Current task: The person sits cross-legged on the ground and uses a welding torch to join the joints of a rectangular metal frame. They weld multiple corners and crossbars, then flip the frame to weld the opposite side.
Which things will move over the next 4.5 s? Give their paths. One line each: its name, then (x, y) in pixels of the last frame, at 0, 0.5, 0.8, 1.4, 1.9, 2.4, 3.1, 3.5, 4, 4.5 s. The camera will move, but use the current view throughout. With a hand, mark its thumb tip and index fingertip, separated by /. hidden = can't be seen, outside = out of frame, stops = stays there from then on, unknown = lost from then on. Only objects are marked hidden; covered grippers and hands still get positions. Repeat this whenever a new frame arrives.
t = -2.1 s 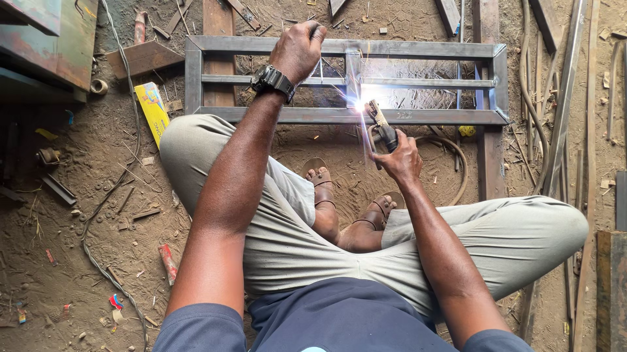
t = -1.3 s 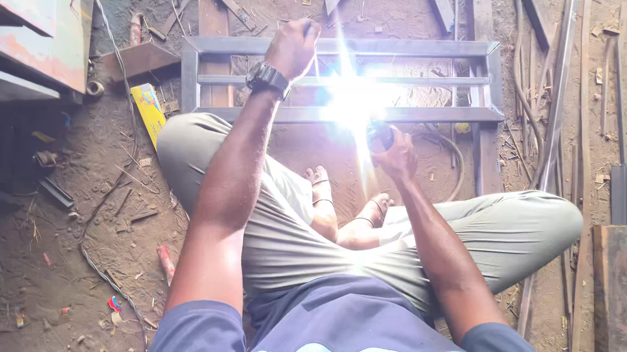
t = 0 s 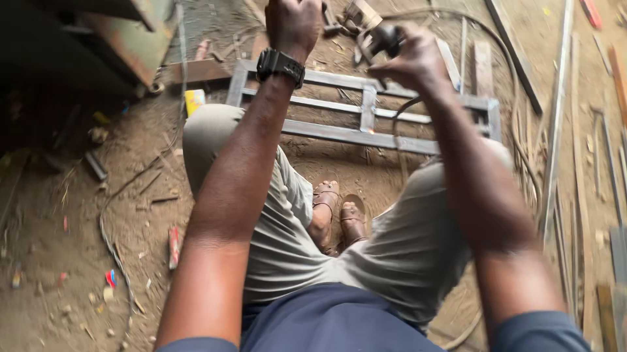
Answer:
welding electrode holder: (377, 32) (263, 89) (269, 96) (289, 101) (284, 103) stops
left hand: outside/(319, 4) outside/(209, 25) (185, 62)/(186, 73) (211, 132)/(212, 137) (220, 151)/(214, 155) (225, 159)/(220, 162) (226, 158)/(225, 162) (224, 160)/(223, 164) (223, 160)/(222, 164) (223, 161)/(218, 163)
right hand: (374, 75)/(391, 43) (275, 111)/(277, 87) (279, 118)/(280, 91) (297, 127)/(298, 92) (294, 130)/(293, 94) (295, 130)/(293, 94) (291, 128)/(293, 97) (292, 129)/(295, 99) (292, 129)/(291, 95) (293, 131)/(292, 94)

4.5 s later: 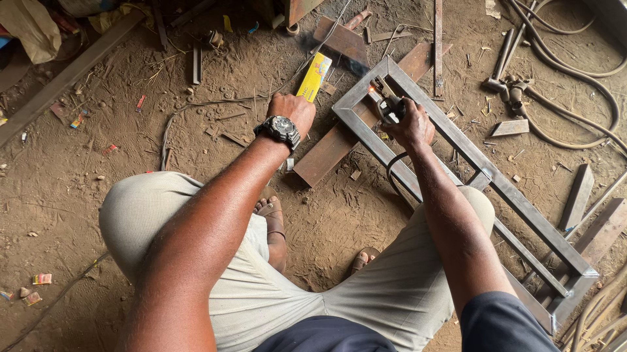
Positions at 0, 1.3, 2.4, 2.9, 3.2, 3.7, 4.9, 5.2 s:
welding electrode holder: (390, 101) (388, 96) (386, 105) (385, 106) (387, 106) (387, 107) (372, 116) (360, 117)
right hand: (379, 130)/(404, 96) (378, 126)/(400, 99) (375, 127)/(401, 97) (374, 126)/(397, 101) (377, 128)/(397, 102) (375, 131)/(397, 101) (364, 141)/(383, 117) (352, 146)/(372, 118)

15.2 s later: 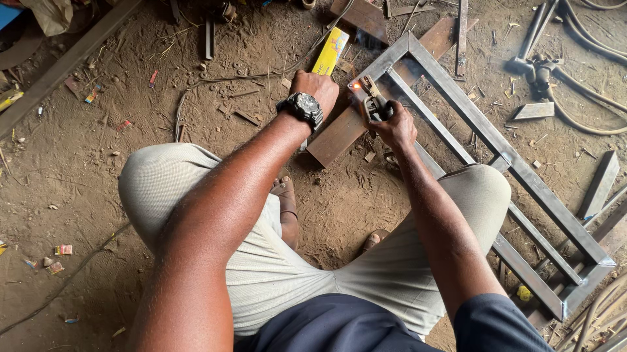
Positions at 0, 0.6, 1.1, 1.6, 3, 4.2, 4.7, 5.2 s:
welding electrode holder: (377, 102) (380, 103) (380, 98) (380, 102) (382, 102) (382, 103) (383, 90) (382, 100)
left hand: (326, 95)/(319, 94) (326, 93)/(323, 96) (325, 94)/(321, 98) (325, 93)/(320, 95) (324, 95)/(318, 95) (321, 94)/(318, 97) (298, 104)/(295, 108) (299, 83)/(290, 89)
right hand: (368, 124)/(383, 109) (368, 124)/(385, 107) (367, 116)/(388, 103) (370, 125)/(388, 105) (370, 120)/(392, 105) (368, 120)/(391, 105) (374, 107)/(392, 97) (374, 123)/(379, 111)

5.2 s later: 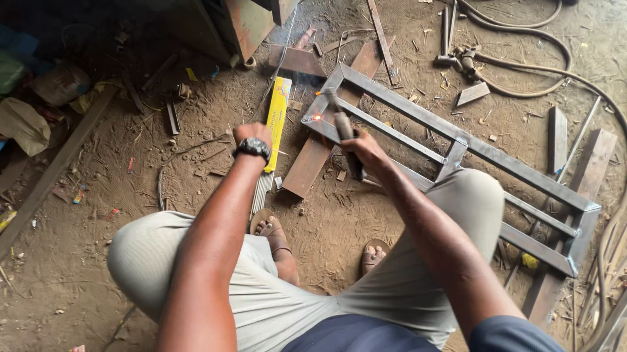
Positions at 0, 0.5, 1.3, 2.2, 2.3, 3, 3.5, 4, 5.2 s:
welding electrode holder: (344, 127) (386, 133) (403, 106) (405, 84) (408, 80) (388, 86) stops
thin welding rod: hidden (308, 85) (343, 83) outside outside (355, 57) stops
left hand: (265, 133)/(260, 140) (288, 83)/(280, 94) (305, 92)/(291, 97) (304, 2)/outside (295, 4)/outside (223, 85)/(212, 65) (245, 77)/(237, 54) (244, 81)/(234, 55) (240, 87)/(225, 59)
right hand: (343, 149)/(345, 136) (387, 149)/(400, 145) (403, 136)/(412, 118) (408, 103)/(401, 93) (411, 98)/(410, 83) (373, 121)/(398, 96) (372, 121)/(396, 95) (373, 125)/(397, 97) (373, 120)/(395, 96)

